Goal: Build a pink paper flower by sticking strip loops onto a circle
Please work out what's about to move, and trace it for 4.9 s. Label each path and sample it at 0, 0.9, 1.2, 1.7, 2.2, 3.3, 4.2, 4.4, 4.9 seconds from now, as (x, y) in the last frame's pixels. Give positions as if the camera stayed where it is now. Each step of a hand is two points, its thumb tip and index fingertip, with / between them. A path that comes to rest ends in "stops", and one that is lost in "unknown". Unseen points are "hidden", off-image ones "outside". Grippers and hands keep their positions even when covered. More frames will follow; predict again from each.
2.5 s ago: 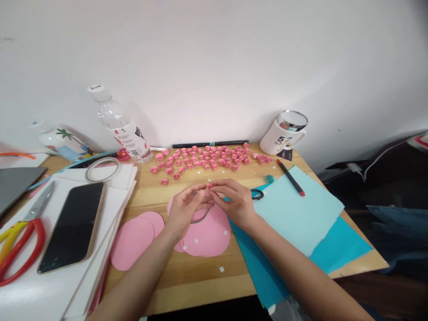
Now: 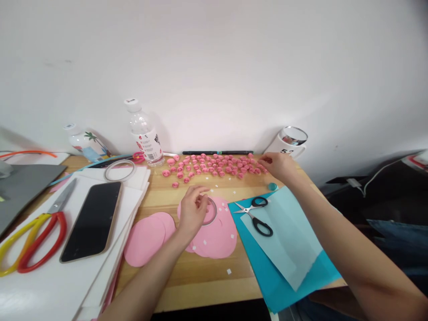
small black-and-teal scissors: (252, 212) (252, 212) (252, 212) (252, 212) (252, 212) (246, 213) (242, 216) (242, 216) (255, 209)
small pink paper rose: hidden (241, 174) (241, 173) (221, 196) (218, 201) (219, 207) stops
left hand: (207, 197)/(210, 192) (204, 198)/(208, 190) (211, 199)/(212, 191) (219, 196)/(217, 194) (221, 200)/(221, 198) (221, 208)/(223, 209) (222, 211)/(222, 212) (223, 213)/(223, 212) (225, 209)/(226, 209)
right hand: (261, 162)/(261, 163) (243, 179)/(245, 178) (241, 177)/(243, 175) (223, 199)/(226, 199) (227, 202)/(226, 196) (251, 223)/(238, 203) (249, 219)/(230, 207) (250, 217)/(231, 209) (269, 216)/(254, 206)

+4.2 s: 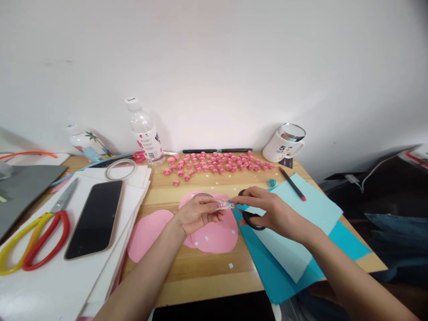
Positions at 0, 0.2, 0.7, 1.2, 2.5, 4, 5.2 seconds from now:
small black-and-teal scissors: (242, 210) (242, 210) (255, 204) (257, 208) stops
small pink paper rose: (220, 205) (221, 205) (222, 204) (219, 207) (241, 169) hidden hidden
left hand: (223, 207)/(223, 208) (223, 208)/(224, 207) (225, 204)/(227, 204) (222, 205)/(227, 203) (216, 199)/(218, 195) (229, 208)/(226, 189) (227, 203)/(218, 201)
right hand: (249, 214)/(230, 202) (250, 212)/(231, 204) (268, 211)/(254, 202) (227, 212)/(218, 206) (245, 172)/(244, 174) (232, 198)/(232, 200) (276, 212)/(258, 203)

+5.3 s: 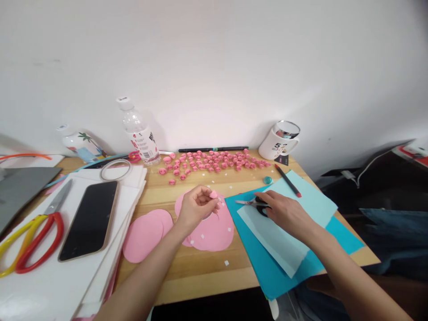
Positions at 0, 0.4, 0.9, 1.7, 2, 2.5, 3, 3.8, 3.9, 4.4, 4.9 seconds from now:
small black-and-teal scissors: (255, 204) (250, 197) (227, 203) (235, 195) (251, 197) (244, 198) stops
thin tape roll: (200, 206) (200, 206) (200, 206) (200, 206) (200, 206) (200, 206) (200, 206) (200, 206) (200, 206) (190, 203) (177, 202)
small pink paper rose: (213, 194) (212, 192) (208, 190) (210, 191) (213, 194) (216, 200) (230, 176) (232, 168) hidden hidden hidden
left hand: (220, 200)/(212, 199) (219, 197)/(212, 197) (214, 195)/(209, 192) (217, 197)/(212, 195) (212, 199)/(215, 199) (214, 204)/(219, 205) (206, 199)/(213, 190) (208, 197)/(208, 193) (216, 202)/(212, 197) (207, 206)/(212, 196) (198, 194)/(197, 194)
right hand: (273, 207)/(256, 197) (265, 204)/(252, 190) (233, 214)/(222, 192) (240, 203)/(233, 184) (258, 204)/(250, 192) (215, 206)/(217, 201) (228, 179)/(228, 181) (234, 170)/(234, 173) (231, 178)/(232, 180) (219, 215)/(221, 211) (222, 210)/(222, 213)

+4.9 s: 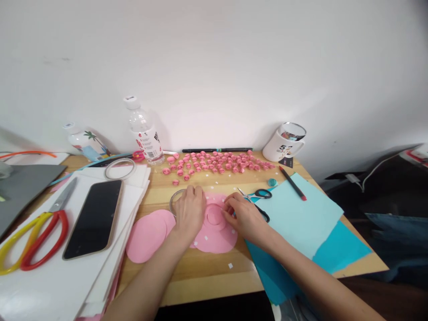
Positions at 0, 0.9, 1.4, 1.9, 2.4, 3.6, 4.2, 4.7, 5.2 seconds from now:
pink spiral-cut paper strip: (215, 213) (216, 215) (218, 196) (212, 200) (218, 199) stops
left hand: (202, 195)/(201, 195) (218, 211)/(210, 211) (211, 188)/(205, 193) (211, 189)/(211, 191) (216, 193)/(216, 199) (220, 196)/(217, 201) (217, 193)/(216, 197) stops
right hand: (226, 211)/(226, 214) (228, 218)/(226, 216) (239, 192)/(225, 188) (220, 194)/(218, 193) (220, 195)/(217, 194) (220, 200)/(218, 196) (223, 193)/(216, 191) (221, 198)/(216, 192) (223, 193)/(217, 191)

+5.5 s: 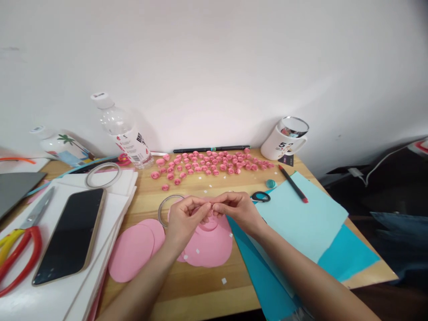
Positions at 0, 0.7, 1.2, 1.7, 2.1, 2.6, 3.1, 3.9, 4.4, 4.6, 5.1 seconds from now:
right hand: (214, 209)/(210, 204) (216, 205)/(215, 198) (216, 206)/(216, 198) (216, 208)/(219, 195) stops

